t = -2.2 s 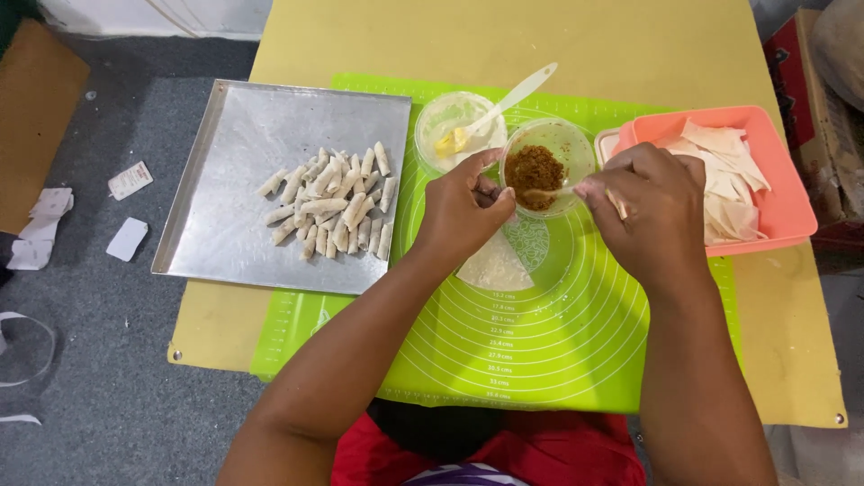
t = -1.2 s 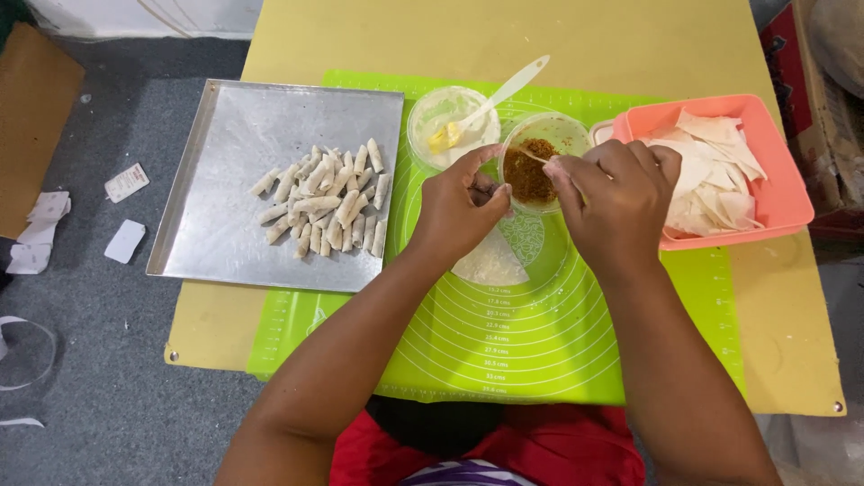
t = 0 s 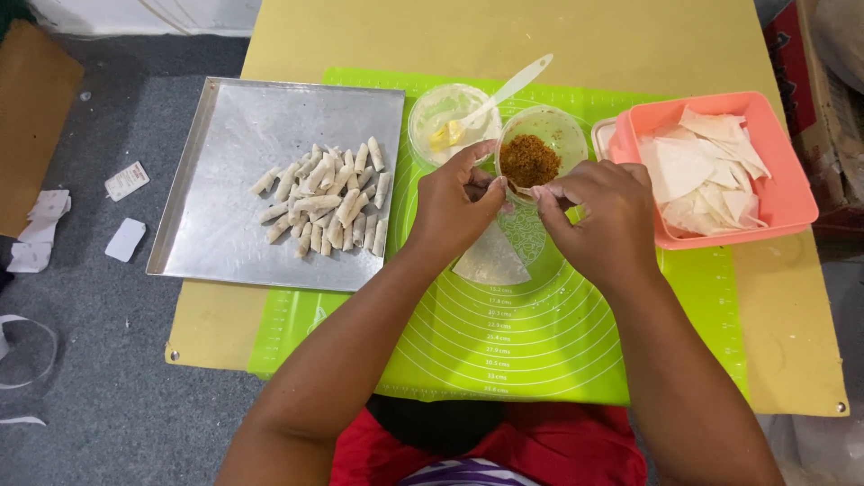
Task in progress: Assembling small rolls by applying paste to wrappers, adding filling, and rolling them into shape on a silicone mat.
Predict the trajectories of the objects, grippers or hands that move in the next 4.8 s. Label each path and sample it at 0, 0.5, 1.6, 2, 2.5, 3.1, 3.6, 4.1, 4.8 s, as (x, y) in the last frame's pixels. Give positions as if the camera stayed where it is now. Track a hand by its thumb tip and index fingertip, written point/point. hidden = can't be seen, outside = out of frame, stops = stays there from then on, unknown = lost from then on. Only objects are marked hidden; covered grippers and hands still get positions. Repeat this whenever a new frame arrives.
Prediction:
small clear plastic spoon: (532, 193) (543, 174) (536, 187) (544, 174) (546, 166) (574, 153) (520, 219) (521, 256) (517, 256)
left hand: (497, 185)/(492, 143) (501, 185)/(494, 141) (501, 184)/(493, 146) (504, 185)/(496, 146) (505, 185)/(495, 147) (498, 174)/(494, 146) (453, 204)/(460, 182) (456, 255)/(459, 237) (456, 266)/(462, 237)
right hand: (545, 188)/(548, 200) (579, 169)/(576, 185) (552, 183)/(558, 193) (578, 167)/(575, 181) (581, 161)/(576, 175) (619, 145)/(608, 171) (555, 207)/(552, 220) (552, 252)/(548, 250) (549, 255)/(542, 249)

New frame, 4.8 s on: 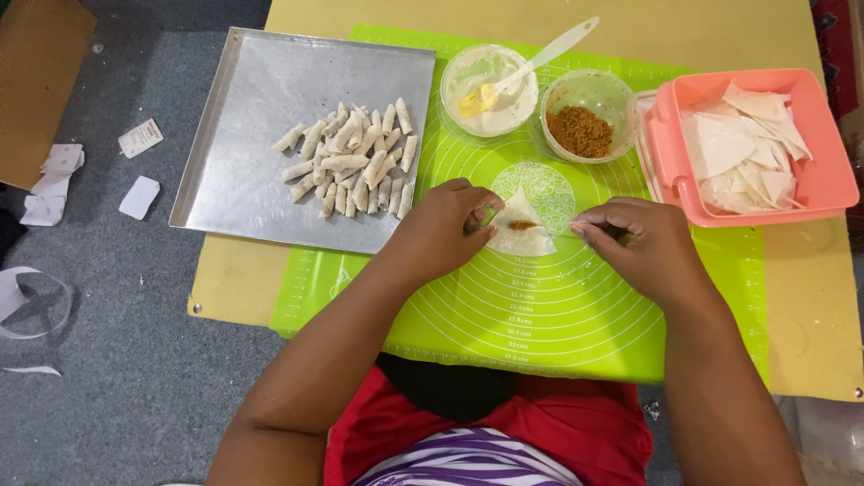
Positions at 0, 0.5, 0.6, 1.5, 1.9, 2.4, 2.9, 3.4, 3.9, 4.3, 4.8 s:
small clear plastic spoon: (548, 225) (546, 227) (546, 225) (606, 161) (595, 152) stops
left hand: (487, 231)/(494, 203) (489, 237)/(500, 212) (489, 237)/(499, 212) (491, 241)/(500, 211) (493, 249)/(497, 213) (492, 250)/(501, 219) (497, 249)/(502, 217) (498, 248)/(505, 217) (497, 249)/(501, 220) (493, 255)/(498, 233) (502, 245)/(499, 235)
right hand: (583, 225)/(575, 219) (576, 241)/(575, 225) (576, 241)/(572, 226) (642, 175)/(639, 175) (606, 158)/(623, 143) (546, 236)/(533, 225) (552, 235)/(535, 223) (552, 239)/(533, 228) (553, 252)/(531, 245) (548, 265)/(541, 250) (540, 258)/(540, 246)

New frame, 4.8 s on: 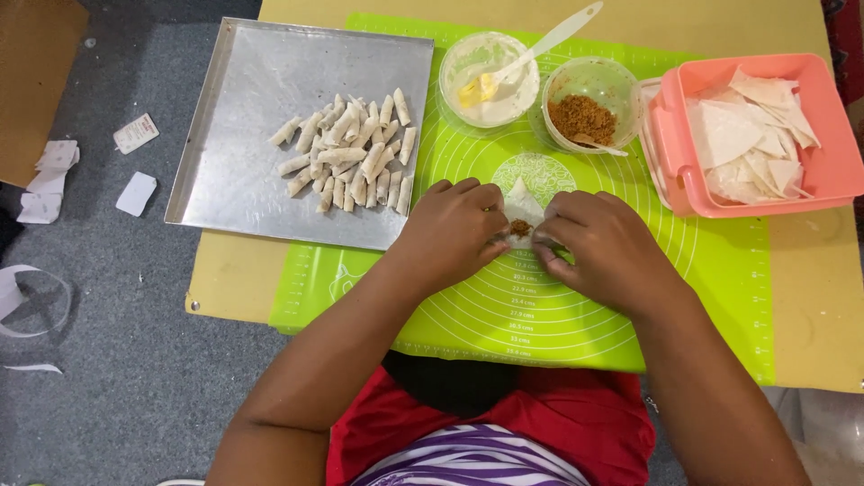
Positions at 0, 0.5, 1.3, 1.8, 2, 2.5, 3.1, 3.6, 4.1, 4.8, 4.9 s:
left hand: (504, 238)/(502, 227) (512, 242)/(507, 226) (505, 240)/(508, 218) (506, 241)/(511, 226) (507, 240)/(512, 224) (507, 234)/(509, 219) (505, 229)/(511, 212) (505, 228)/(505, 213) (504, 230)/(507, 217) stops
right hand: (543, 250)/(543, 237) (539, 250)/(545, 242) (541, 244)/(536, 232) (539, 239)/(529, 228) (540, 241)/(530, 230) (540, 236)/(532, 230) (538, 229)/(541, 225) (541, 232)/(531, 218) (540, 233)/(527, 224) (543, 234)/(529, 223) (540, 237)/(526, 230)

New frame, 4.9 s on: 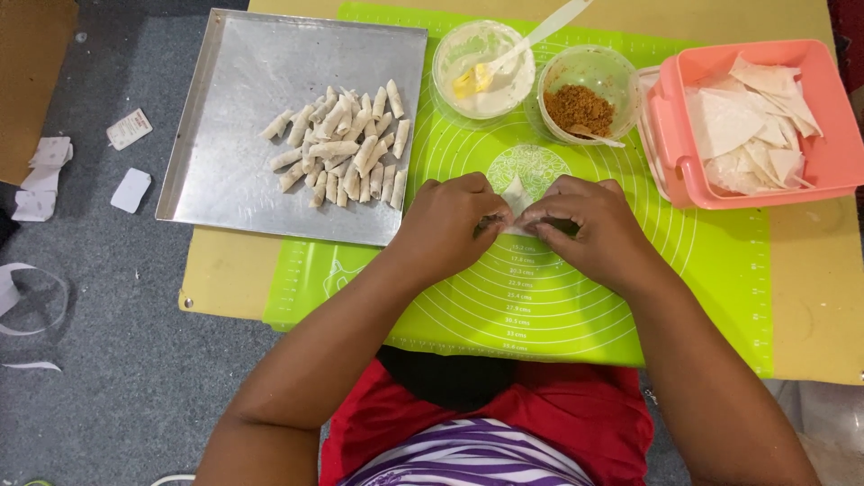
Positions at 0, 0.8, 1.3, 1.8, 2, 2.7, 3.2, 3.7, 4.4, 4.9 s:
left hand: (496, 225)/(503, 216) (508, 225)/(504, 222) (514, 224)/(505, 223) stops
right hand: (534, 230)/(520, 223) (544, 228)/(541, 218) (544, 218)/(544, 211) (550, 215)/(557, 202) (553, 219)/(559, 206) (546, 215)/(549, 211) (548, 225)/(542, 200) (535, 224)/(534, 201) (542, 224)/(538, 213) (541, 227)/(535, 214)

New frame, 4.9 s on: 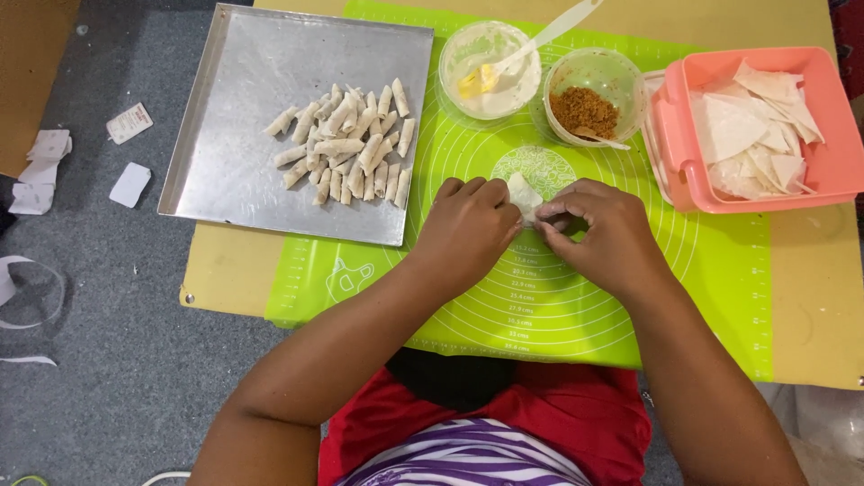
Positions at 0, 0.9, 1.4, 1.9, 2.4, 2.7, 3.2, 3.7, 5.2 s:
left hand: (516, 220)/(511, 220) (494, 215)/(486, 210) (493, 220)/(478, 216) (498, 221)/(487, 220) (511, 219)/(496, 198) (510, 223)/(503, 193) (509, 223)/(502, 193) (515, 225)/(513, 190) (511, 221)/(515, 221)

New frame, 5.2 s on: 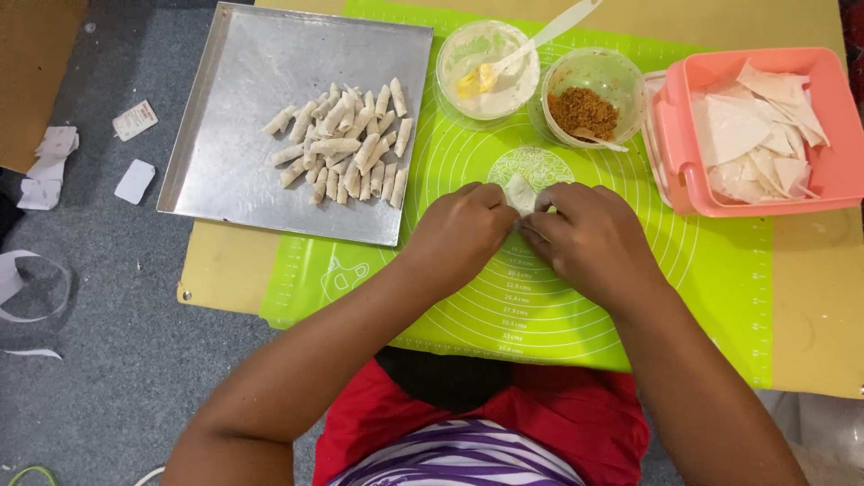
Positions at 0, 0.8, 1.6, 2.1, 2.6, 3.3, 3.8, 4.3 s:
right hand: (528, 227)/(532, 219) (536, 219)/(538, 213) stops

